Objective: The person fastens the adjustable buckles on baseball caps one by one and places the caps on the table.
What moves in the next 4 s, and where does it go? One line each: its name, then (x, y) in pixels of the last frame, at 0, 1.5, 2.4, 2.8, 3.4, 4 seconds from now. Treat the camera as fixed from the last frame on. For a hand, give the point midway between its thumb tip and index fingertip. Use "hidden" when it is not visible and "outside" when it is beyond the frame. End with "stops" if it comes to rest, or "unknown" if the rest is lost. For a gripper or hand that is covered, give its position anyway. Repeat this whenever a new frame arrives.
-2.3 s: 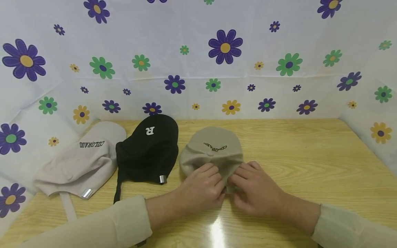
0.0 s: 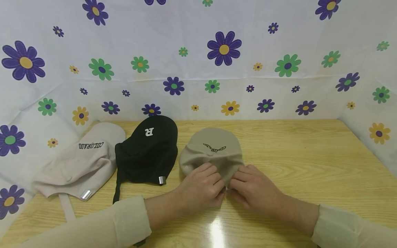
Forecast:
right hand: (220, 187) (228, 188) (231, 188) stops

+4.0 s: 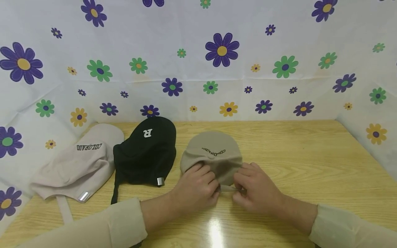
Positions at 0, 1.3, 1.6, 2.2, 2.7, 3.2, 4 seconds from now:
khaki Colorado baseball cap: (212, 159) (214, 161) (215, 161) (217, 160) (219, 160) (220, 159) (223, 158)
right hand: (231, 186) (215, 184) (215, 183) (216, 181) (218, 180) (220, 179) (224, 177)

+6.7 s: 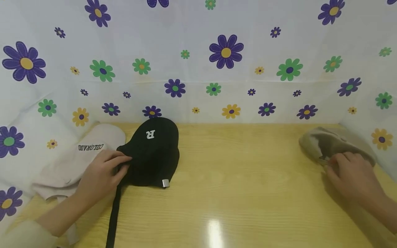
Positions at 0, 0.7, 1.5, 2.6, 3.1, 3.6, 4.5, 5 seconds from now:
black baseball cap with white R: (150, 154) (165, 158) (196, 158) (224, 157) (221, 158) stops
left hand: (128, 161) (150, 165) (183, 165) (208, 166) (199, 180) (200, 204) (202, 209) (200, 200)
right hand: (313, 163) (275, 175) (247, 175) (233, 183) (237, 183) (237, 186) (232, 183) (232, 181)

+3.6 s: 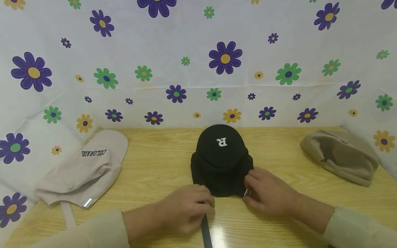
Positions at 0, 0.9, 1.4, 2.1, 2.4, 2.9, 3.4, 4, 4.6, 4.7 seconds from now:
left hand: (201, 208) (204, 213) (201, 204) (205, 199) (205, 199) (200, 195) (202, 195) stops
right hand: (238, 190) (234, 186) (233, 184) (233, 183) (233, 183) (232, 183) (229, 186) (228, 188) (224, 189) (223, 189)

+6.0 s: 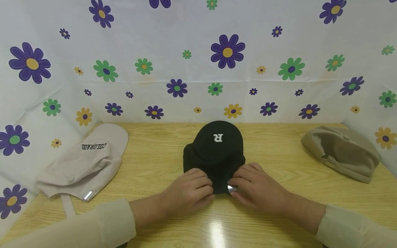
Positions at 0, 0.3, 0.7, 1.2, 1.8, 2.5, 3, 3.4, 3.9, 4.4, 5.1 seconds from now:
left hand: (206, 189) (205, 189) (208, 186) (209, 186) (210, 185) (214, 185) stops

